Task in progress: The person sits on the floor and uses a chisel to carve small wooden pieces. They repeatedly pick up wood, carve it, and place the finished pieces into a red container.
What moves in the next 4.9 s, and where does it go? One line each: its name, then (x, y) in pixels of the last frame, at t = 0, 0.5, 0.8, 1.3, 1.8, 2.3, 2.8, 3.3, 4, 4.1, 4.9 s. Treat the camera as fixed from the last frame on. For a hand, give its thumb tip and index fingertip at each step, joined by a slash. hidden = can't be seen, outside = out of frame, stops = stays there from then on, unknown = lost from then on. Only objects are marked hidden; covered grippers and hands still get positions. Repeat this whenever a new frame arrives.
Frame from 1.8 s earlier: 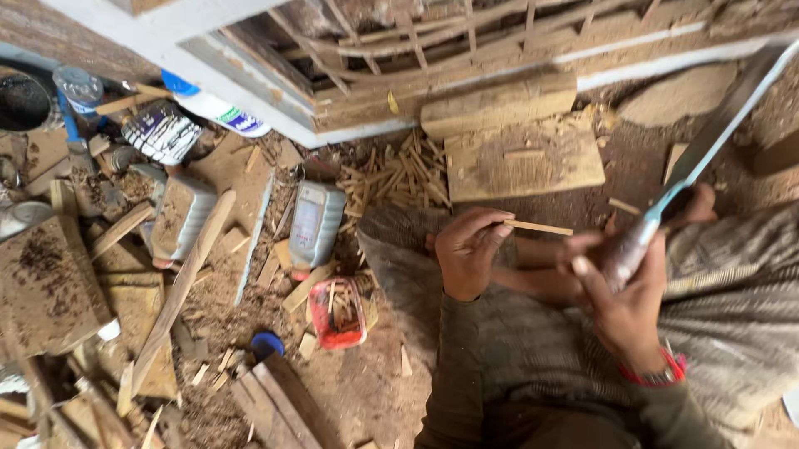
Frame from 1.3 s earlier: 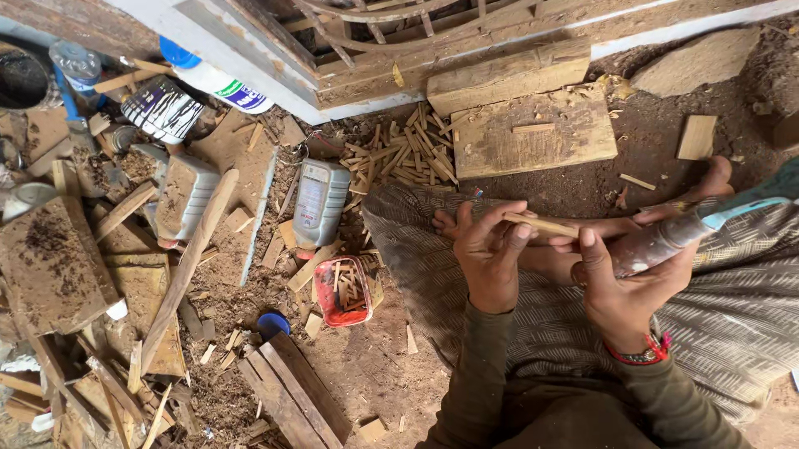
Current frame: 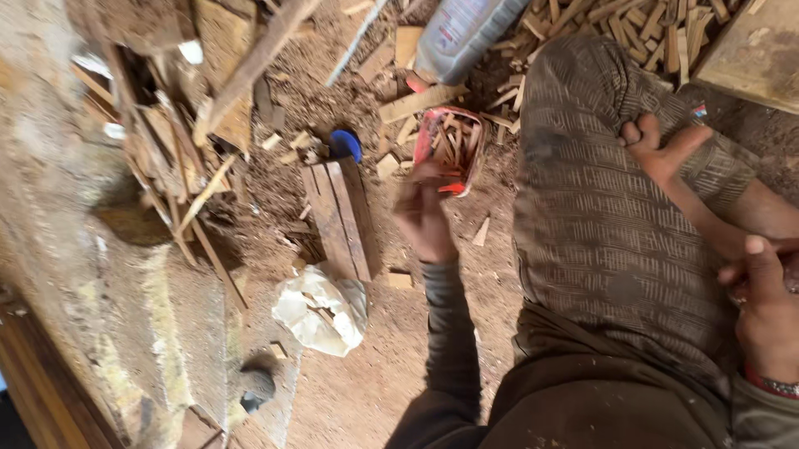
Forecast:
chisel with blue blade: (789, 272) outside outside outside outside outside outside outside outside outside outside
left hand: (425, 181)/(438, 171) outside/(771, 447) outside unknown
right hand: (756, 245)/(746, 265) (748, 249)/(790, 238) (750, 248)/(797, 243) (739, 239)/(771, 241) (735, 234)/(768, 239) (754, 241)/(795, 230) (775, 237)/outside (773, 237)/outside (773, 235)/outside (772, 236)/outside (767, 233)/(798, 221)

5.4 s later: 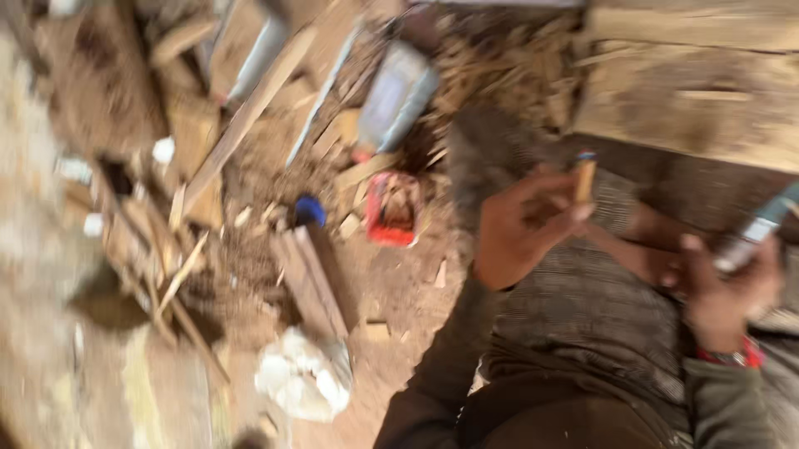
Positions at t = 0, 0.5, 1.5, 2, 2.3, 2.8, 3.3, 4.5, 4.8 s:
chisel with blue blade: (764, 224) (725, 225) (743, 215) (741, 215) (738, 214) (737, 214) (739, 225) (750, 216) (747, 215)
small tan wooden stick: hidden hidden hidden hidden hidden (549, 95) (648, 179) (669, 124) (690, 92)
left hand: (570, 219)/(565, 193) (380, 229)/(356, 218) (505, 60)/(502, 64) (521, 65)/(513, 72) (548, 89)/(550, 82) (523, 105)/(526, 95) (614, 208)/(611, 196) (634, 153)/(647, 148) (680, 117)/(671, 112)
right hand: (691, 241)/(713, 241) (674, 239)/(693, 238) (674, 240)/(699, 239) (674, 239)/(698, 237) (672, 240)/(697, 240) (673, 241)/(696, 238) (671, 254)/(695, 250) (684, 246)/(707, 230) (683, 247)/(703, 232)

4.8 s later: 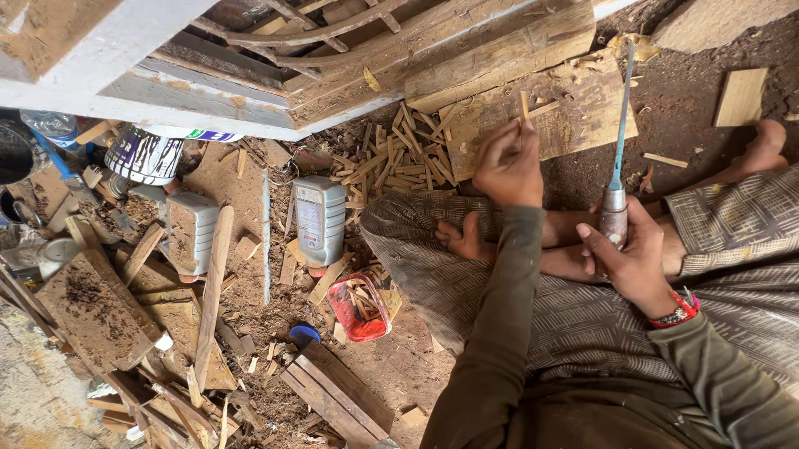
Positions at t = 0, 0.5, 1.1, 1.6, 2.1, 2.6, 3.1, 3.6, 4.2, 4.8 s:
pale flat wooden stick: (541, 111) (541, 111) (541, 111) (541, 111) (532, 112) (372, 166) hidden hidden hidden hidden
left hand: (527, 130)/(520, 128) (523, 132)/(511, 117) (527, 126)/(507, 101) (529, 126)/(519, 97) (526, 129)/(517, 103) (389, 183)/(370, 164) (410, 133)/(411, 150) (422, 132)/(424, 136) (416, 146)/(413, 142) (441, 168)/(445, 153)

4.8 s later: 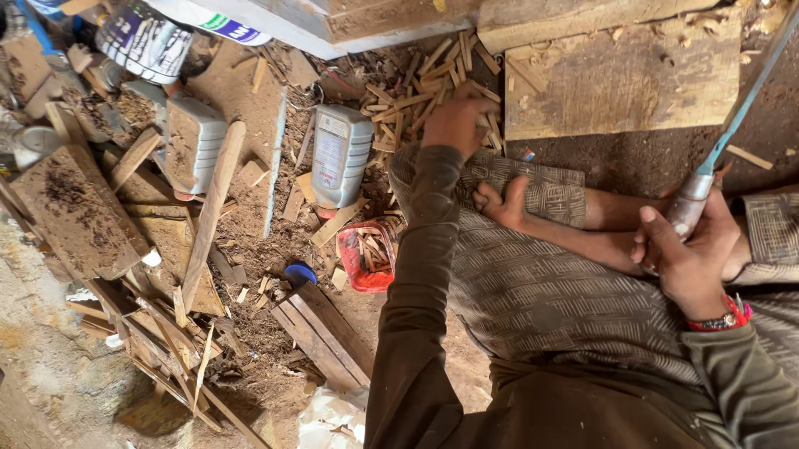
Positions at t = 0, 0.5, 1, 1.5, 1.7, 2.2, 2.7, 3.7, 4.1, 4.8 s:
chisel with blue blade: (704, 172) (712, 179) (712, 171) (691, 177) (686, 177) (695, 184) (697, 185) (710, 184) (716, 184) (736, 172)
light wooden strip: hidden hidden hidden hidden hidden hidden hidden hidden (533, 147) (595, 82)
left hand: (485, 124)/(493, 106) (455, 113)/(451, 99) (493, 127)/(474, 133) (448, 116)/(447, 110) (443, 118)/(449, 115) (433, 125)/(431, 114) (487, 97)/(480, 90) (481, 139)/(472, 138) (502, 174)/(514, 153) (574, 92)/(571, 79)

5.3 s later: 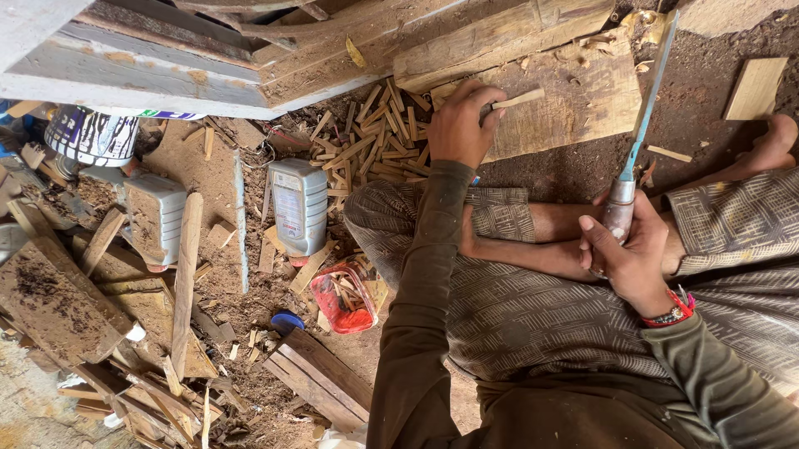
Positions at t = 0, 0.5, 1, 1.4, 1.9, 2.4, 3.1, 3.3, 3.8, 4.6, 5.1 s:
chisel with blue blade: (625, 178) (624, 178) (635, 185) (615, 183) hidden hidden (590, 326) stops
light wooden strip: (518, 100) (519, 101) (522, 103) (411, 100) (374, 52) (423, 69) (484, 91) (500, 97) hidden hidden hidden
long wooden block: (503, 42) (503, 42) (503, 42) (503, 42) (503, 42) (503, 42) (523, 40) (525, 25) (539, 41) (519, 24) (519, 24)
flat wooden board: (539, 97) (539, 97) (539, 97) (539, 97) (539, 97) (539, 97) (539, 97) (539, 97) (539, 97) (538, 84) (524, 90)
left hand: (504, 111)/(501, 99) (493, 118)/(472, 87) (506, 109)/(501, 97) (414, 106)/(410, 90) (391, 71)/(399, 84) (390, 130)/(391, 122) (510, 95)/(493, 69) (499, 107)/(496, 55) (564, 138)/(577, 97) (467, 135)/(457, 107) (467, 147)/(453, 110)
right hand: (585, 219)/(597, 204) (585, 221)/(597, 204) (591, 227)/(604, 212) (615, 229)/(633, 195) (605, 245)/(611, 216) (546, 92)/(553, 56) (534, 19)/outside (549, 5)/outside (545, 18)/outside (578, 85)/(598, 16) (592, 132)/(573, 90)

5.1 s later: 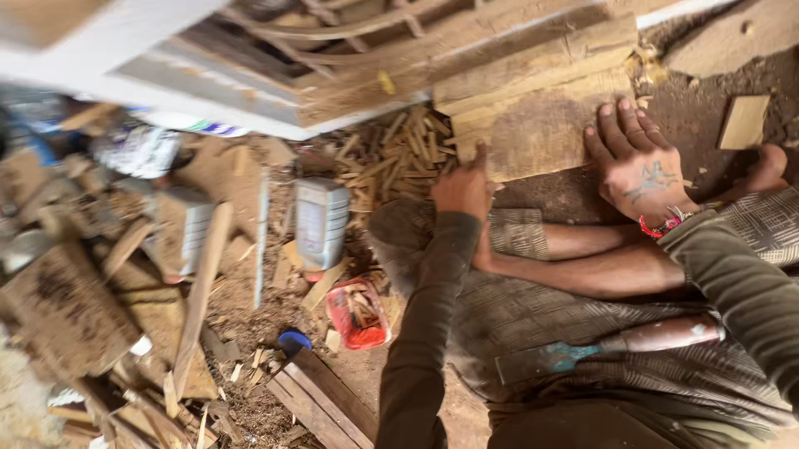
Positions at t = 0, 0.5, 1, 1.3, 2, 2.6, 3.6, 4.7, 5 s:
light wooden strip: hidden hidden hidden hidden (510, 144) (547, 130) (534, 128) (545, 128) (541, 133)
brown wooden stick: hidden hidden hidden (492, 216) (576, 196) (610, 170) (552, 119) (552, 115) (552, 122)
flat wooden board: (546, 127) (569, 158) (559, 129) (546, 149) (549, 131) stops
left hand: (487, 176)/(477, 141) (425, 189)/(413, 187) (419, 170)/(407, 181) (469, 181)/(497, 177) (527, 139)/(522, 115) (534, 137)/(538, 123) (535, 137)/(535, 115) (547, 149)/(536, 112) (549, 148)/(536, 105)
right hand: (609, 167)/(593, 128) (619, 198)/(611, 180) (597, 168)/(597, 162) (592, 182)/(591, 159) (593, 215)/(585, 211) (609, 198)/(605, 190) (561, 142)/(558, 135) (595, 168)/(595, 170) (585, 176)/(592, 167)

